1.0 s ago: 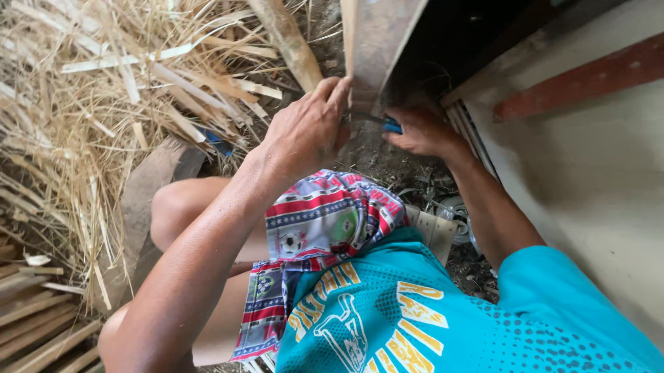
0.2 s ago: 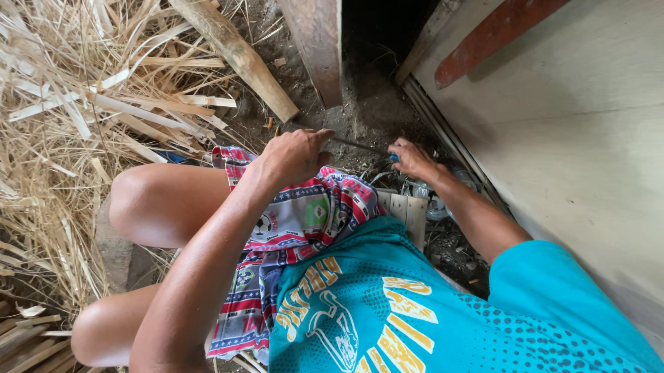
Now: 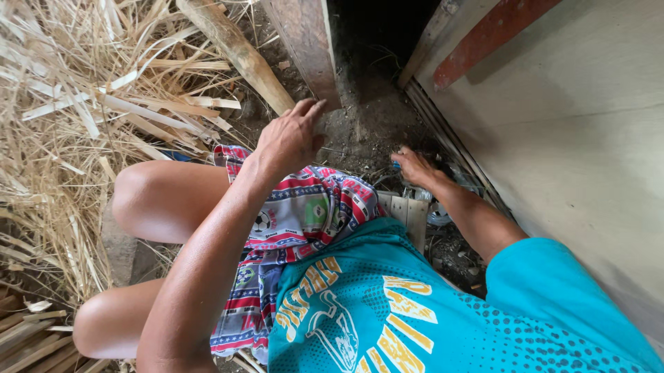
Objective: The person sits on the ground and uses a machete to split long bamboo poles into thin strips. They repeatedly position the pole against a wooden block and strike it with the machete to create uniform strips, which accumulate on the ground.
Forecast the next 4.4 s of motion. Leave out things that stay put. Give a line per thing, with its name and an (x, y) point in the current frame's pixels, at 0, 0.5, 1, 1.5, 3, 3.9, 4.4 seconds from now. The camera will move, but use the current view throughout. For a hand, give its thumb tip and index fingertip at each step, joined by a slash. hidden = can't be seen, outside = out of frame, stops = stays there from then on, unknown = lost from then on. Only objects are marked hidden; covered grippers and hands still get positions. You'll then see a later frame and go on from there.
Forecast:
machete with blue handle: (395, 165) (335, 108) (257, 105) (307, 75) (300, 92) (289, 184) (298, 145)
grey flexible strap: hidden (356, 140) (382, 155) (350, 157) (337, 166) (190, 140) (256, 174)
left hand: (326, 140)/(326, 101) (354, 163)/(360, 135) (350, 147)/(346, 142) (321, 140)/(320, 139) (253, 154)/(283, 168) (3, 174)/(41, 167) (180, 194)/(164, 181)
right hand: (401, 172)/(395, 162) (398, 147)/(395, 146) (356, 145)/(355, 128) (350, 144)/(352, 129) (392, 137)/(395, 126) (333, 202)/(334, 207) (320, 174)/(323, 191)

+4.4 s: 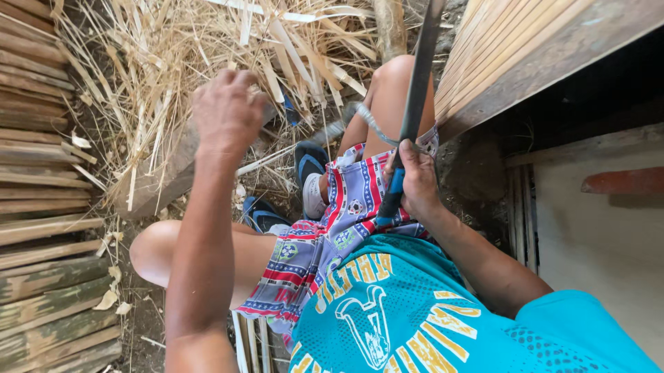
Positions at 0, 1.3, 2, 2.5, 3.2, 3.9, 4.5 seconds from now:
machete with blue handle: (415, 104) (424, 100) (413, 103) (305, 106) (228, 80) (97, 99) (97, 99)
grey flexible strap: (348, 114) (394, 149) (363, 85) (256, 97) (168, 122) (217, 102) (220, 94)
left hand: (268, 97)/(256, 78) (383, 146)/(383, 145) (349, 95)/(354, 85) (256, 107)/(257, 103) (155, 111)/(152, 117) (223, 109)/(207, 113) (225, 107)/(221, 105)
right hand: (407, 144)/(398, 160) (410, 150)/(403, 156) (403, 178)/(398, 168) (325, 141)/(325, 146) (251, 100)/(244, 88) (220, 98)/(217, 95) (222, 94)/(224, 87)

